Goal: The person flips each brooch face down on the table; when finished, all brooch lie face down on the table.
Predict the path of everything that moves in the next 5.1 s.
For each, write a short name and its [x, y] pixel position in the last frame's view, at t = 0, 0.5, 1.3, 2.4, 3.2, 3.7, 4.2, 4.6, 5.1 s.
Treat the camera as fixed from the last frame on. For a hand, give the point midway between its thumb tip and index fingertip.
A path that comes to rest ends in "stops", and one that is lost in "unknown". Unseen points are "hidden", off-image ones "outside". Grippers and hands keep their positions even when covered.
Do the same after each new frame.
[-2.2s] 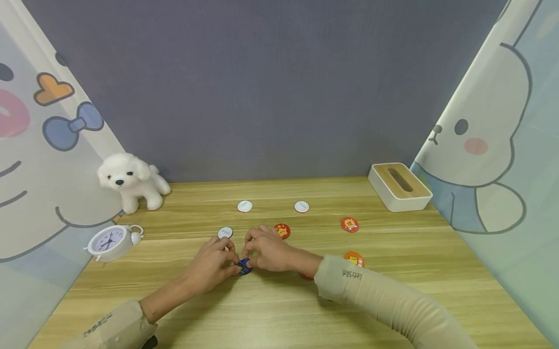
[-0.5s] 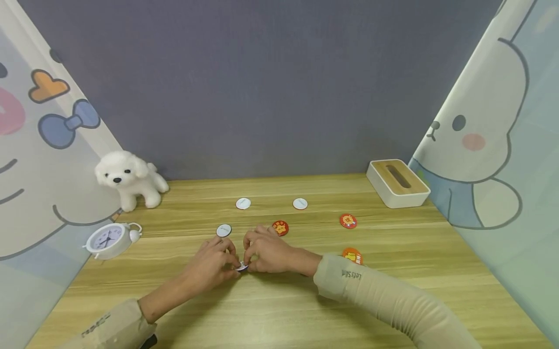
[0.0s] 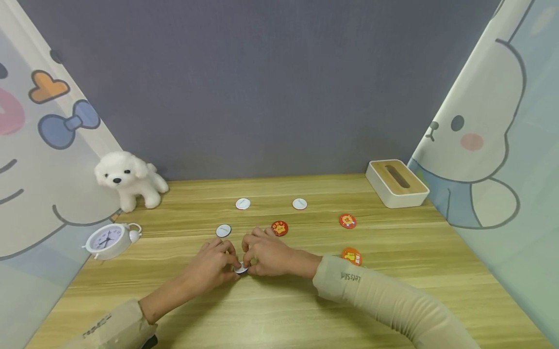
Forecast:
left hand: [235, 281] [235, 282] [234, 284] [239, 257] [269, 227] [272, 229] stops
right hand: [243, 278] [244, 279] [246, 280] [254, 258] [280, 228] stops

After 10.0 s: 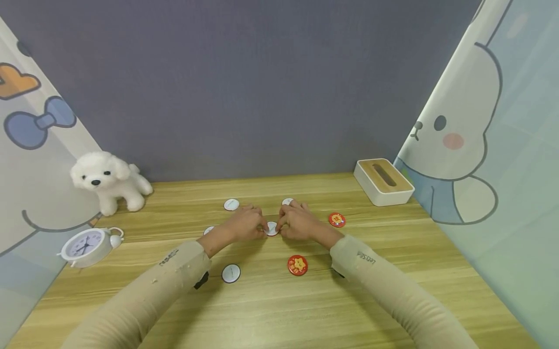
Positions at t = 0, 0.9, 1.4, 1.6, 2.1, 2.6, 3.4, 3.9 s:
left hand: [264, 239] [265, 239] [265, 239] [266, 237] [277, 240] [290, 267] [295, 271] [294, 270]
right hand: [277, 237] [277, 238] [278, 238] [278, 236] [292, 234] [301, 264] [296, 271] [297, 271]

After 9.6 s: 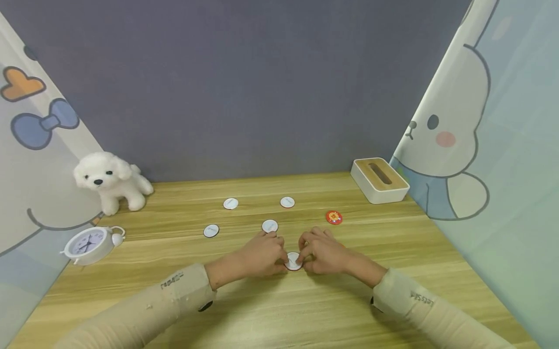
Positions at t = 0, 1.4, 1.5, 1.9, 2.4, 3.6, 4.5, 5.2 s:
left hand: [285, 276] [285, 273] [285, 273] [282, 273] [299, 251] [336, 256] stops
right hand: [301, 273] [303, 275] [303, 275] [303, 274] [327, 240] [342, 256] stops

